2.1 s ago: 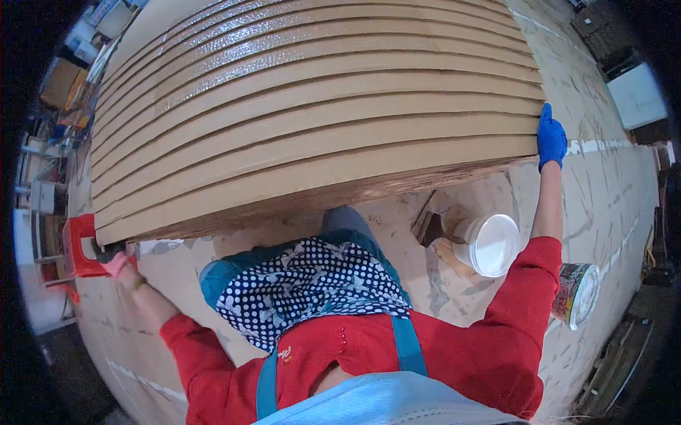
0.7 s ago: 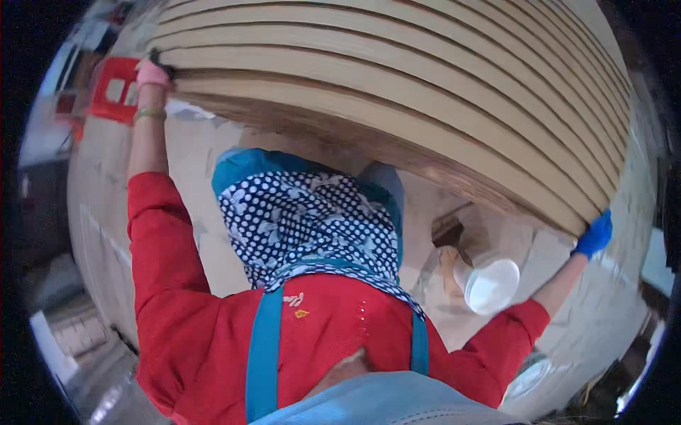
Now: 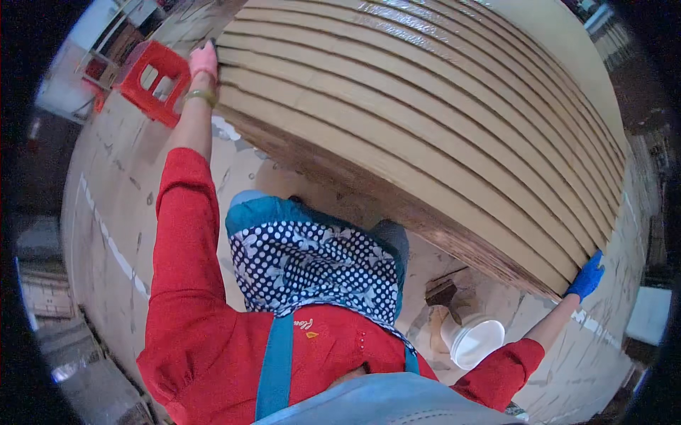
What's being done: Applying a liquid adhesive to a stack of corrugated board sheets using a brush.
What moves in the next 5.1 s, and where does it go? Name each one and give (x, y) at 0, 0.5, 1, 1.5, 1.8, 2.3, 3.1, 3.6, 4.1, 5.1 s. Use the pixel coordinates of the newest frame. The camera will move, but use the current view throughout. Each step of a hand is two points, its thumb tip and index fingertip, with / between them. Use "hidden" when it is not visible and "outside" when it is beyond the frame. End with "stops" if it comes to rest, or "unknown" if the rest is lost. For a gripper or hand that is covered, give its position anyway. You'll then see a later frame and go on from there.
wide wooden-handled brush: (444, 294) (444, 294) (444, 294) (444, 294) (444, 294) (444, 294) (444, 294) (439, 297) (483, 347) (476, 348)
left hand: (209, 41)/(204, 52) (210, 41)/(208, 43) (214, 40)/(204, 48) (223, 34)/(213, 38) (230, 21)/(226, 35) (232, 25)/(224, 32) (235, 31)/(224, 31) (229, 25)/(216, 24) (218, 25)/(212, 19) (220, 27)/(212, 22)
right hand: (592, 254)/(597, 255) (598, 250)/(592, 260) (597, 255)/(589, 268) (596, 258)/(607, 264) (600, 258)/(604, 250) (604, 257)/(602, 257) (441, 314)/(442, 313) (452, 298)/(453, 295) (483, 352)/(485, 347) (481, 351)/(478, 350)

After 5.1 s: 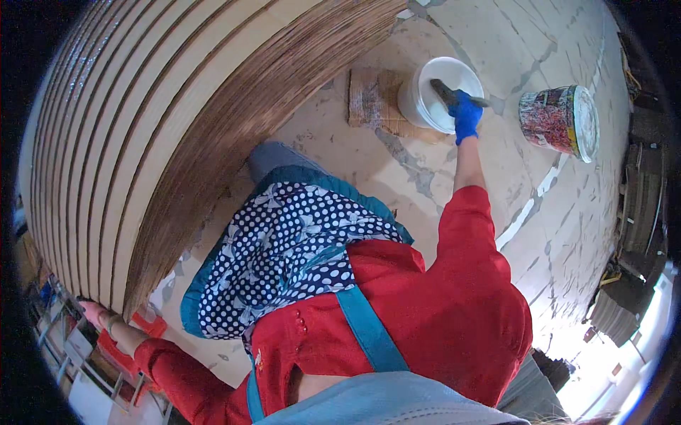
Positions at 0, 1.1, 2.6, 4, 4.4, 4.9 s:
wide wooden-handled brush: (451, 98) (459, 104) (321, 20) (70, 118) (63, 130) (106, 224)
left hand: (81, 296)/(78, 303) (83, 300)/(86, 306) (74, 291)/(82, 298) (111, 363)/(118, 369) stops
right hand: (458, 94)/(456, 97) (469, 105)/(472, 95) (346, 15)/outside (46, 127)/(57, 127) (39, 157)/(49, 151) (88, 239)/(93, 226)

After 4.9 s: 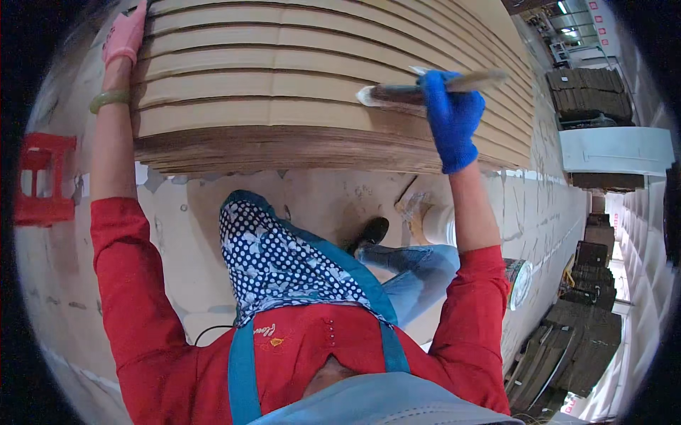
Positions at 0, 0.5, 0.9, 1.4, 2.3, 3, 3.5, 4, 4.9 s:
wide wooden-handled brush: (424, 91) (400, 10) (390, 17) outside (329, 33) (327, 96) (320, 130) (330, 120) outside
left hand: (143, 1)/(120, 16) (141, 6)/outside outside/(123, 13) outside/(116, 15) outside/(114, 16) outside/(116, 13) outside/(117, 11) outside/(119, 10) outside/(121, 10)
right hand: (440, 79)/(436, 82) (413, 2)/(408, 5) outside/(390, 4) outside (333, 0)/(337, 4) (320, 55)/(324, 57) (315, 91)/(312, 94) (322, 91)/(319, 83) outside

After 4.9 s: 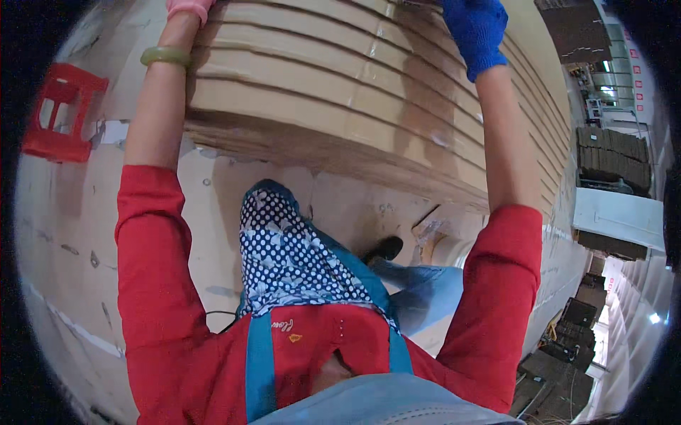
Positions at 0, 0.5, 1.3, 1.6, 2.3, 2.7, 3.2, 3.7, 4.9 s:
wide wooden-handled brush: (428, 4) (496, 72) (475, 52) (481, 95) (418, 87) (515, 168) (513, 177) (505, 142) (533, 197)
right hand: outside/(449, 5) (506, 64)/(502, 65) (492, 36)/(489, 45) (488, 64)/(484, 73) (413, 87)/(412, 95) (523, 158)/(514, 159) (526, 151)/(518, 156) (516, 115)/(508, 122) (547, 187)/(540, 181)

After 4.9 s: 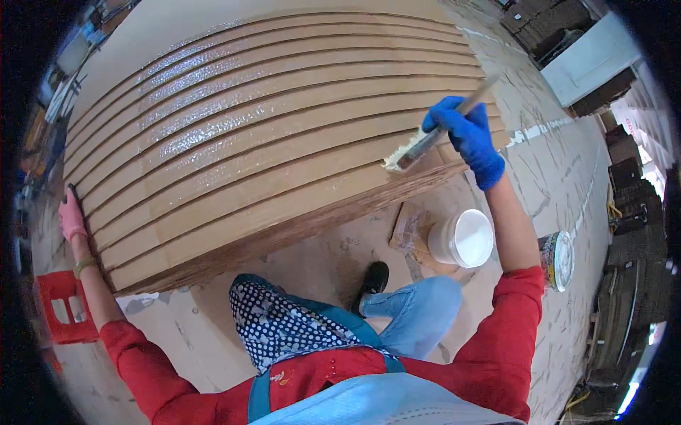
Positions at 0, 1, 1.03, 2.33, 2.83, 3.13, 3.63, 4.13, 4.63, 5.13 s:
wide wooden-handled brush: (433, 135) (424, 119) (427, 129) (434, 140) (383, 127) (377, 67) (324, 54) (423, 116) (275, 235) (247, 252)
left hand: (69, 187)/(66, 199) (69, 188)/(67, 203) (69, 188)/(67, 203) (84, 171)/(77, 181) (85, 168)/(75, 174) (86, 168)/(78, 179) (85, 167)/(78, 180) (86, 169)/(76, 178) (87, 165)/(80, 177) (89, 164)/(83, 176)
right hand: (439, 110)/(429, 111) (429, 92)/(423, 80) (434, 103)/(429, 90) (439, 135)/(430, 139) (385, 117)/(379, 118) (376, 51)/(379, 58) (327, 28)/(332, 38) (420, 107)/(421, 110) (277, 222)/(280, 226) (243, 224)/(243, 226)

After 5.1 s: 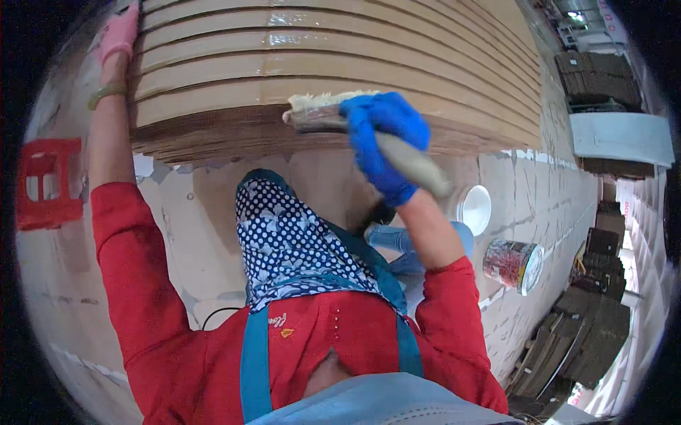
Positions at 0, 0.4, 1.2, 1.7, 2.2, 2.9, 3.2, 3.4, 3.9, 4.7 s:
wide wooden-handled brush: (356, 130) (335, 108) (371, 80) (482, 131) (518, 149) (510, 151) (509, 119) (414, 123) (370, 96) (430, 206)
left hand: (138, 1)/(117, 18) (135, 8)/(131, 6) outside/(115, 17) (124, 10)/(105, 24) (114, 14)/(96, 29) (104, 18)/(86, 37) (115, 11)/(95, 29) (124, 5)/(105, 24) outside/(119, 18) (100, 78)/(100, 89)
right hand: (370, 100)/(365, 102) (333, 77)/(337, 81) (351, 56)/(356, 59) (478, 121)/(475, 120) (527, 135)/(522, 133) (527, 139)/(517, 139) (520, 113)/(511, 118) (423, 118)/(421, 126) (373, 87)/(369, 92) (445, 201)/(440, 204)

